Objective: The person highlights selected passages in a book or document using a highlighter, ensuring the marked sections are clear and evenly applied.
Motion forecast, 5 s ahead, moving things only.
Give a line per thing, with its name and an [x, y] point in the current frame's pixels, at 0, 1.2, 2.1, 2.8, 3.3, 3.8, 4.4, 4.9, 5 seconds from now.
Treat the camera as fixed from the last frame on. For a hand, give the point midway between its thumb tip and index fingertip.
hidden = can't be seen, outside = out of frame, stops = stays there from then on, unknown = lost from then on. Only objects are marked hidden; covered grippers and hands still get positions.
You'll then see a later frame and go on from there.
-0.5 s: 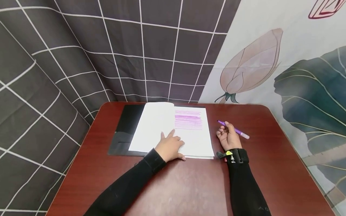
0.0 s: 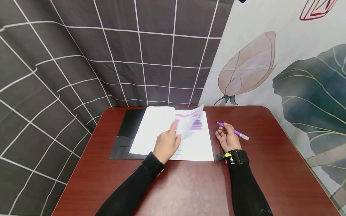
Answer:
purple highlighter: [234, 131] [213, 132] [194, 125] [186, 123] [187, 123] [192, 123] [196, 123] [201, 123] [202, 123]
translucent highlighter cap: [244, 137] [225, 135] [203, 122] [194, 120] [195, 120] [200, 119] [205, 119] [209, 119] [210, 119]
white page with purple highlighting: [187, 124] [155, 133] [159, 129] stops
left hand: [179, 129] [146, 153] [182, 145] stops
right hand: [227, 124] [206, 128] [189, 126] [182, 127] [182, 127] [187, 127] [191, 127] [195, 127] [196, 127]

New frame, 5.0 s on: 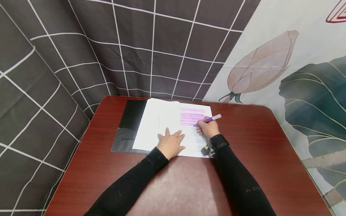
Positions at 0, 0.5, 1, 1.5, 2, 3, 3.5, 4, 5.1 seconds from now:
purple highlighter: [208, 120] [212, 121] [218, 121] [223, 123] [214, 120] [192, 121] [195, 122] [199, 122] [208, 123]
translucent highlighter cap: [217, 116] [221, 118] [228, 119] [232, 120] [224, 118] [201, 118] [204, 118] [208, 118] [217, 119]
right hand: [202, 123] [206, 124] [212, 125] [215, 126] [207, 122] [188, 124] [191, 125] [194, 125] [202, 126]

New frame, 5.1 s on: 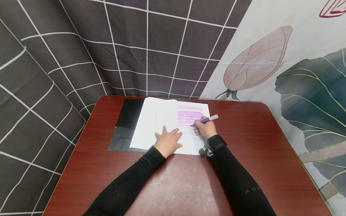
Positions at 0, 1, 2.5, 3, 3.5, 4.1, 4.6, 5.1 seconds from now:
purple highlighter: [205, 121] [214, 121] [220, 122] [190, 120] [190, 120] [194, 120] [200, 121] [204, 121]
translucent highlighter cap: [214, 117] [224, 119] [231, 120] [199, 117] [198, 116] [203, 117] [209, 118] [213, 118]
right hand: [199, 124] [208, 124] [212, 123] [186, 123] [185, 124] [189, 124] [194, 124] [198, 125]

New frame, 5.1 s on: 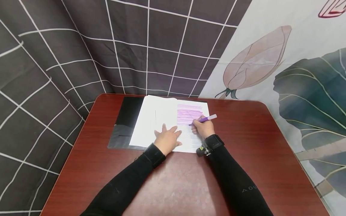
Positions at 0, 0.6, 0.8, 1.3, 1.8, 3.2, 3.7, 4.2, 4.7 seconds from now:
purple highlighter: [203, 120] [208, 120] [211, 121] [215, 121] [220, 122] [237, 127] [235, 127] [233, 126] [232, 120]
translucent highlighter cap: [212, 116] [218, 117] [220, 118] [225, 119] [230, 120] [247, 134] [246, 132] [244, 131] [245, 119]
left hand: [183, 138] [183, 138] [183, 138] [183, 138] [183, 137] [194, 148] [191, 147] [193, 154] [195, 147]
right hand: [197, 123] [202, 124] [204, 124] [209, 124] [213, 124] [232, 120] [230, 119] [226, 119] [222, 118]

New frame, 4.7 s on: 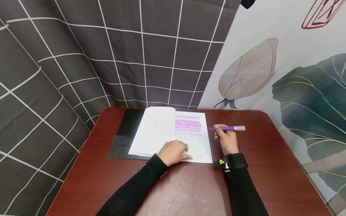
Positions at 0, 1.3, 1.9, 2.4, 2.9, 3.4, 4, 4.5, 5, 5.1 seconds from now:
purple highlighter: [227, 128] [193, 126] [197, 127] [201, 121] [203, 122] [197, 121] [190, 124] [187, 127] [181, 132] [180, 132]
translucent highlighter cap: [240, 128] [179, 125] [181, 126] [167, 120] [166, 120] [172, 125] stops
left hand: [191, 156] [185, 125] [185, 126] [171, 121] [170, 122] [178, 127] [181, 129] stops
right hand: [217, 127] [197, 127] [189, 128] [203, 121] [206, 118] [204, 119] [196, 124] [192, 126] [188, 136] [187, 138]

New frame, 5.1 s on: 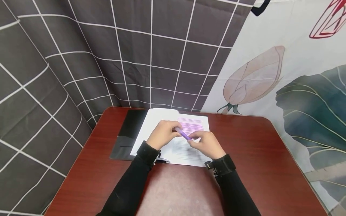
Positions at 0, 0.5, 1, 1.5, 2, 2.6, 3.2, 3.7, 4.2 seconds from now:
purple highlighter: [184, 135] [210, 136] [217, 136] [224, 136] [225, 136] [223, 134] [226, 138] stops
translucent highlighter cap: [176, 128] [206, 127] [214, 127] [222, 127] stops
left hand: [184, 132] [183, 128] [178, 128] [170, 132] [157, 146] [157, 146] [158, 147] [151, 147] [155, 148]
right hand: [191, 141] [214, 140] unknown

